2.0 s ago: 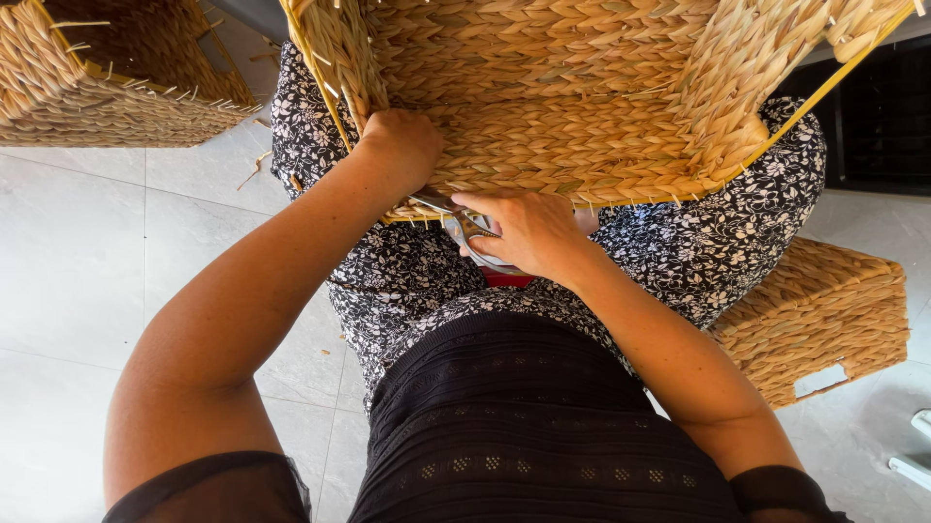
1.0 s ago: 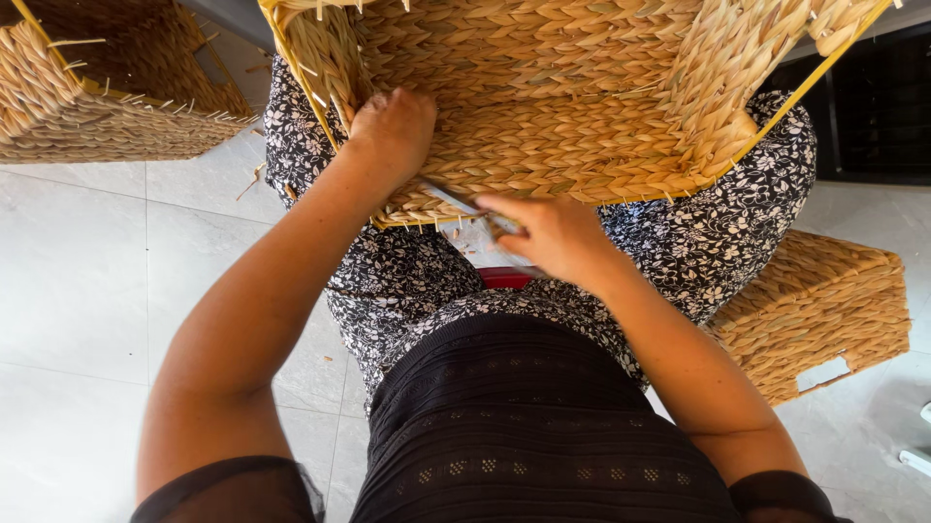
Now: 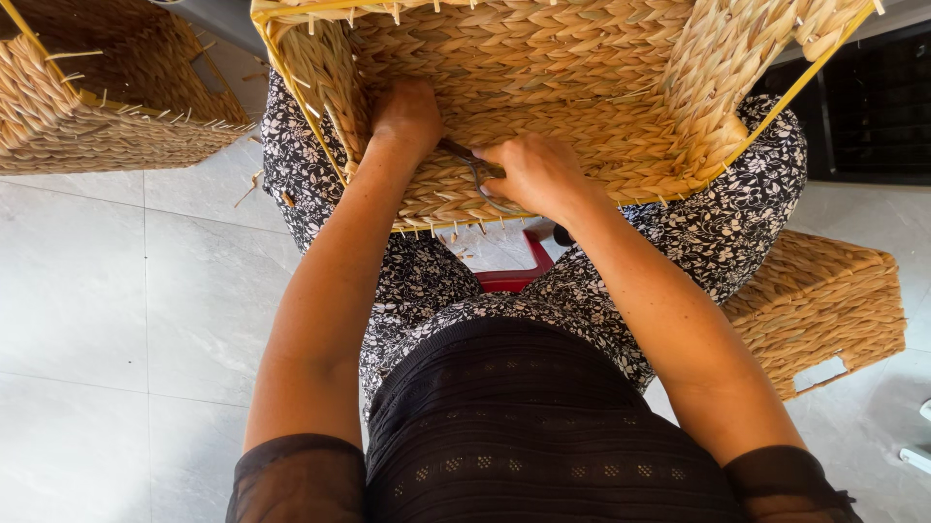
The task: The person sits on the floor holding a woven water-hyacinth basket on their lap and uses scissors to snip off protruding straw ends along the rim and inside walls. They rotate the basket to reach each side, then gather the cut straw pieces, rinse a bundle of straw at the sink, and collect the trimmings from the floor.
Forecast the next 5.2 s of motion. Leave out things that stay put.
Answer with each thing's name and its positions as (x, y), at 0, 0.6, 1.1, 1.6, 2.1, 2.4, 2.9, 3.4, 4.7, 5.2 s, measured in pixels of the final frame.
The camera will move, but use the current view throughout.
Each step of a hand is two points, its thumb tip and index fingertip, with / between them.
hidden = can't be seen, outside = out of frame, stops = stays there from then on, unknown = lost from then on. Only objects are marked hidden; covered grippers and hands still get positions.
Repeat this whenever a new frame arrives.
woven rectangular basket with yellow rim: (531, 87) (538, 88) (541, 74) (507, 68) (491, 42) (548, 20) (549, 110) (526, 98) (516, 111) (500, 146)
metal scissors: (477, 163) (509, 158) (503, 167) (845, 115) (737, 51) (745, 165) hidden hidden (831, 106) (851, 171)
left hand: (431, 116)/(423, 104) (448, 211)/(463, 188) (484, 223)/(480, 194) (273, 94)/(292, 66) (328, 107)/(347, 86) (290, 152)/(289, 87) (350, 67)/(397, 8) outside (146, 88)/(280, 28) (293, 189)/(289, 153)
right hand: (483, 191)/(474, 153) (517, 185)/(508, 149) (509, 190)/(504, 158) (773, 128)/(815, 96) (708, 54)/(706, 21) (753, 81)/(755, 30) (755, 75)/(737, 40) (739, 53)/(708, 38) (795, 122)/(796, 89) (778, 208)/(808, 144)

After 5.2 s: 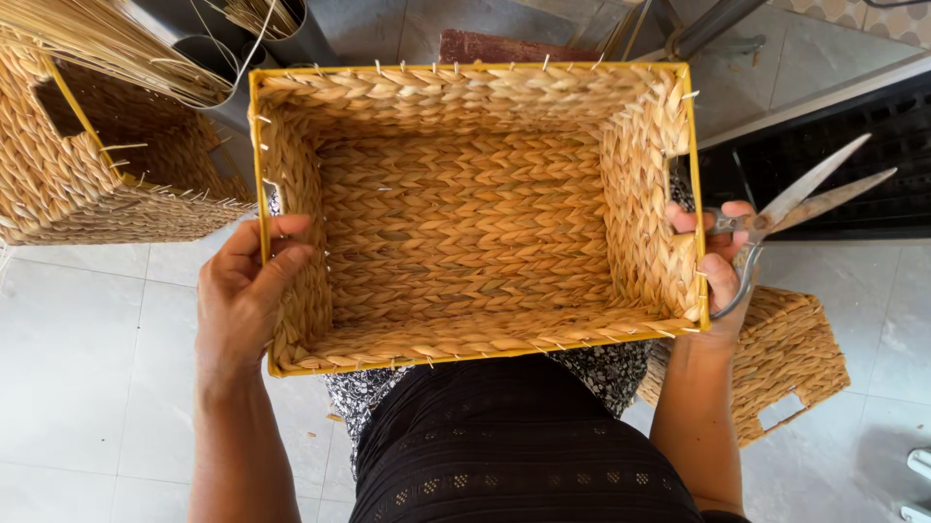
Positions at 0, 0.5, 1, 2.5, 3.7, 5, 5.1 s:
woven rectangular basket with yellow rim: (477, 215) (482, 172) (465, 187) (523, 181) (524, 181) (521, 188) (522, 189)
metal scissors: (759, 227) (861, 245) (839, 244) (453, 171) (403, 165) (384, 170) (382, 170)
left hand: (298, 252)/(296, 223) (261, 256)/(261, 245) (251, 264)/(251, 249) (330, 246)/(322, 233) (338, 254)/(335, 239) (336, 260)/(332, 247) (334, 260)/(330, 246)
right hand: (709, 258)/(725, 207) (761, 263)/(820, 218) (755, 271)/(809, 222) (450, 213)/(465, 175) (387, 176)/(401, 195) (365, 198)/(389, 194) (367, 191)/(383, 193)

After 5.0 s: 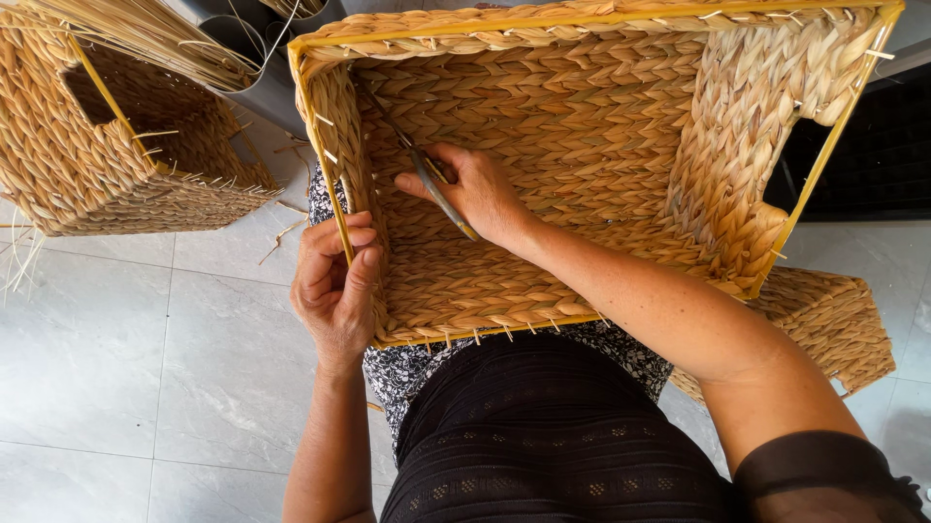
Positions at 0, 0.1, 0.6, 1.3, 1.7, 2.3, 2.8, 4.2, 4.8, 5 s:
woven rectangular basket with yellow rim: (560, 171) (561, 172) (558, 173) (535, 163) (505, 164) (490, 153) (479, 165) stops
metal scissors: (415, 154) (413, 155) (409, 156) (496, 236) (652, 241) (606, 236) (616, 257) (718, 97) stops
left hand: (370, 248)/(366, 235) (369, 248)/(365, 234) (370, 247)/(364, 233) (350, 243)/(344, 231) (331, 218)/(325, 208) (405, 208)/(384, 180) (640, 65)/(647, 62) (661, 44)/(664, 55) stops
right hand: (397, 183)/(419, 179) (399, 176)/(413, 178) (391, 182)/(403, 181) (502, 275)/(502, 233) (639, 281)/(648, 226) (614, 281)/(626, 233) (623, 299)/(632, 253) (700, 137)/(740, 103) (700, 125)/(740, 90) (702, 124)/(731, 93)

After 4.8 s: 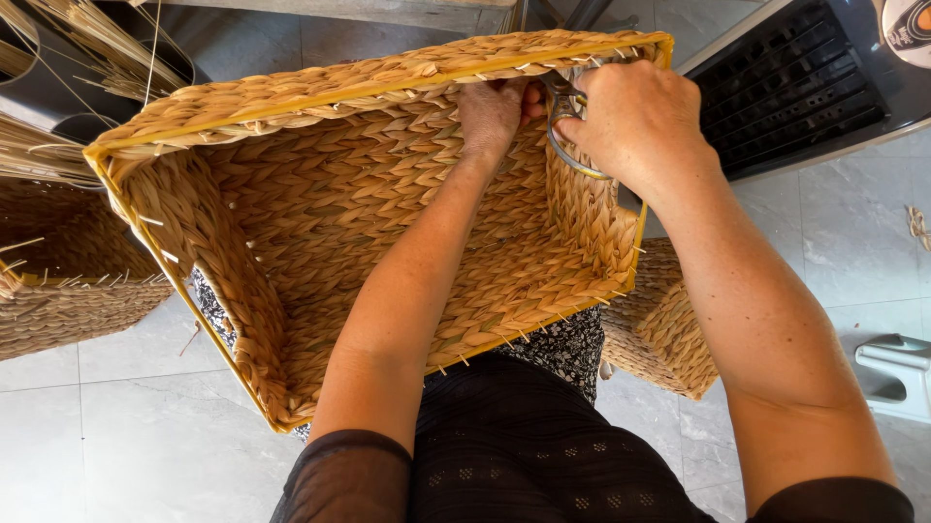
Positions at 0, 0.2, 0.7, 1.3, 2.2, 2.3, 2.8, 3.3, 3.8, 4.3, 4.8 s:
woven rectangular basket with yellow rim: (390, 211) (388, 211) (378, 221) (359, 211) (359, 224) (359, 223) (363, 226) (366, 224) (367, 222) (371, 234) (367, 230)
metal scissors: (564, 99) (564, 101) (612, 161) (632, 224) (628, 239) (627, 237) (634, 261) (559, 194) (556, 186) (566, 217) (569, 212)
left hand: (523, 71)/(527, 79) (523, 72)/(527, 81) (536, 105)/(508, 104) (523, 113)/(531, 98) (527, 100)/(530, 87) (533, 96)/(532, 86) (538, 102)/(536, 104) (536, 102)/(535, 105) (533, 101)/(532, 109) (559, 105)/(553, 108) (552, 112)/(544, 105)
right hand: (561, 132)/(585, 97) (562, 131)/(579, 101) (612, 209)/(629, 159) (610, 254)/(644, 216) (605, 269)/(634, 233) (605, 268)/(636, 233) (604, 305)/(612, 245) (573, 201)/(541, 199) (554, 199)/(536, 190) (569, 230)/(547, 219) (585, 224)/(550, 215)

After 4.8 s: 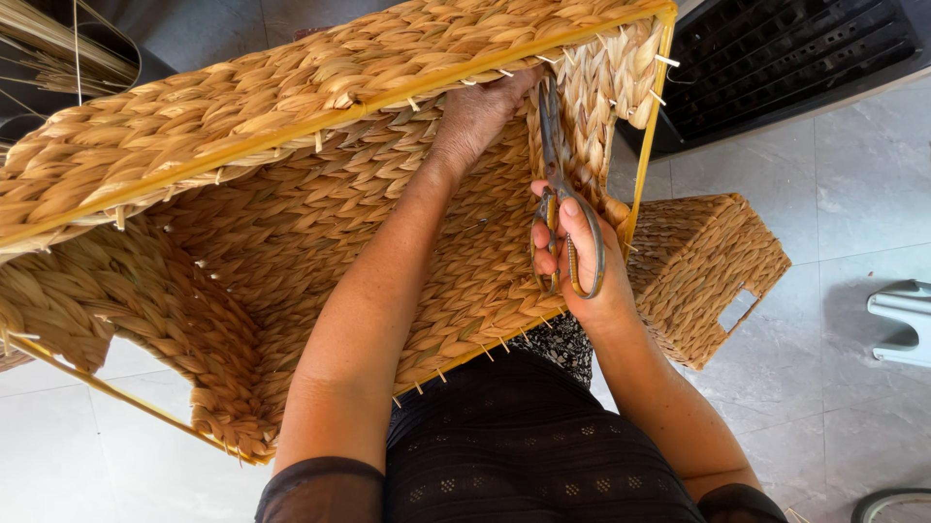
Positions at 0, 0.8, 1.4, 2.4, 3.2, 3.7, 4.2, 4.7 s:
woven rectangular basket with yellow rim: (349, 215) (347, 214) (346, 202) (360, 200) (344, 198) stops
metal scissors: (557, 185) (556, 177) (708, 245) (641, 214) (627, 210) (637, 224) (629, 221) (698, 249)
left hand: (537, 72)/(528, 63) (524, 73)/(520, 80) (514, 42)/(523, 56) unknown
right hand: (573, 198)/(538, 188) (554, 197)/(536, 179) (630, 262)/(693, 226) (608, 238)/(645, 202) (626, 246)/(641, 200) (692, 264)/(658, 210) (692, 242)/(646, 196) (759, 309)/(720, 233)

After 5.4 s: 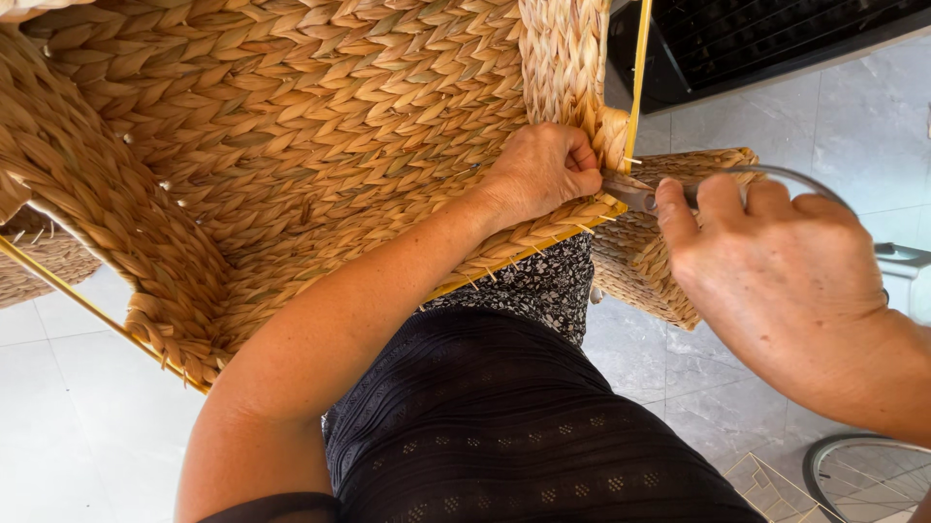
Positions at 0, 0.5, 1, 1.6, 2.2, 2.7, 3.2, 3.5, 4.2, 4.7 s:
woven rectangular basket with yellow rim: (320, 138) (330, 134) (330, 134) (375, 109) (328, 86) (249, 69) (302, 96) (349, 135) (342, 148) (390, 123)
metal scissors: (658, 200) (591, 236) (589, 254) (590, 220) (657, 183) (696, 261) (697, 246) stops
left hand: (594, 181)/(584, 177) (556, 68)/(545, 78) (37, 361)/outside (152, 223)/(78, 165) (93, 157)/(48, 82) (32, 127)/(19, 85) (100, 203)/(104, 176) (181, 243)/(194, 226) (154, 225)/(148, 198) (156, 213)/(162, 177)
right hand: (734, 235)/(683, 185) (642, 290)/(611, 226) (630, 304)/(598, 245) (625, 265)/(599, 206) (628, 210)/(664, 172) (666, 279)/(704, 268) (633, 216)/(655, 189) (629, 76)/(573, 52) (600, 12)/(508, 0) (658, 11)/outside

